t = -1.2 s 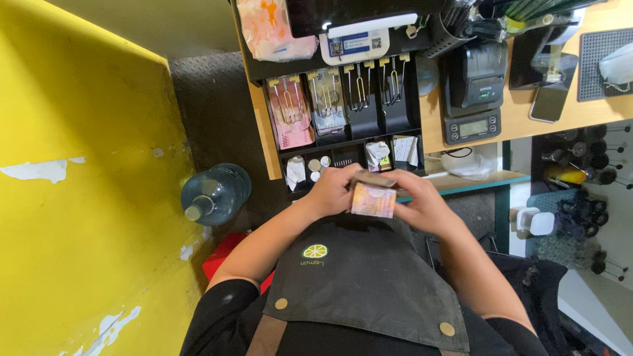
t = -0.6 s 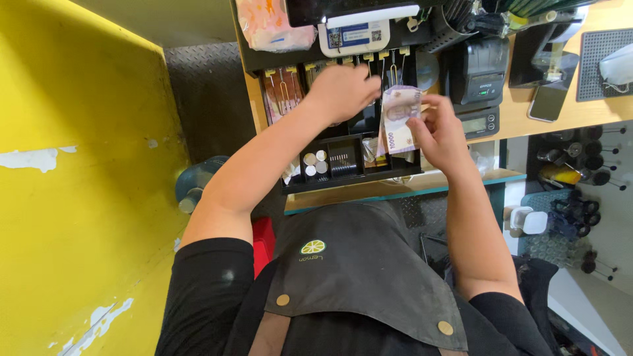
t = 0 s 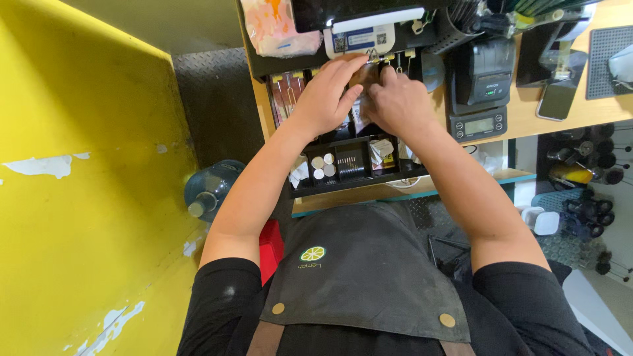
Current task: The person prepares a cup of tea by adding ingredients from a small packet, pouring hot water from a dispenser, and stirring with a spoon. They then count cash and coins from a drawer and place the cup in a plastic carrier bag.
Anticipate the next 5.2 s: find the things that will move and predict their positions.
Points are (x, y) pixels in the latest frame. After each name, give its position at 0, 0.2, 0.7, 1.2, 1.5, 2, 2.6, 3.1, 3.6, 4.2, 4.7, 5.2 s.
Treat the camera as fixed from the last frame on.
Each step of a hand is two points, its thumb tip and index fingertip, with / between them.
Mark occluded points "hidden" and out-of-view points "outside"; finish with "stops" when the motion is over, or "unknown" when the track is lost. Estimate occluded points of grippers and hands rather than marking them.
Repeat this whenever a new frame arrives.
black coin tray: (331, 164) (331, 164) (331, 164) (345, 157) (342, 158) (298, 167) (227, 167) (234, 179) (233, 177) (291, 187) (319, 195) hidden
black cash drawer: (346, 133) (346, 133) (346, 133) (346, 133) (346, 133) (346, 133) (346, 133) (346, 133) (346, 133) (346, 133) (329, 157) (310, 184)
orange-tan banknote: hidden hidden hidden hidden hidden hidden hidden hidden (316, 147) (372, 170) (377, 191) (442, 180)
left hand: (359, 89)/(363, 58) (368, 108)/(368, 91) (367, 139)/(366, 121) (327, 163)/(337, 154) (325, 163)/(325, 157) (270, 178)/(273, 176) (209, 187)/(210, 179) (217, 197)/(220, 190) (215, 196)/(219, 190) (270, 199)/(273, 195) (304, 226)/(307, 197) (273, 217)/(224, 216)
right hand: (365, 109)/(377, 93) (375, 128)/(381, 106) outside outside (422, 34)/(425, 4) (392, 143)/(390, 135) (310, 177)/(305, 171) (302, 174)/(306, 172) (328, 161)/(330, 160) (386, 177)/(387, 174) (387, 196)/(389, 194) (458, 178)/(447, 172)

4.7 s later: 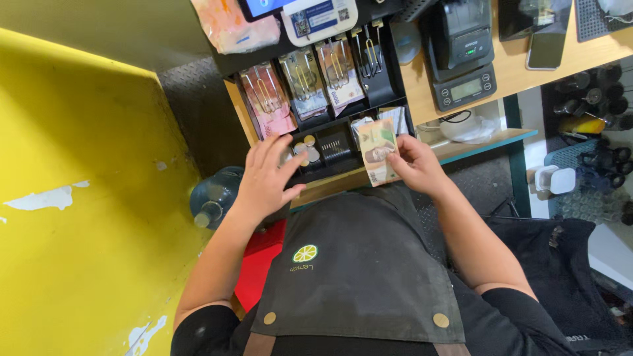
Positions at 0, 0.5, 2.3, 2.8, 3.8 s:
black cash drawer: (324, 105) (268, 135) hidden hidden hidden
orange-tan banknote: (378, 151) (449, 132) hidden hidden hidden
left hand: (301, 188)/(302, 154) (267, 181)/(215, 178) outside outside outside
right hand: (389, 155)/(391, 154) (467, 129)/(454, 123) outside outside outside

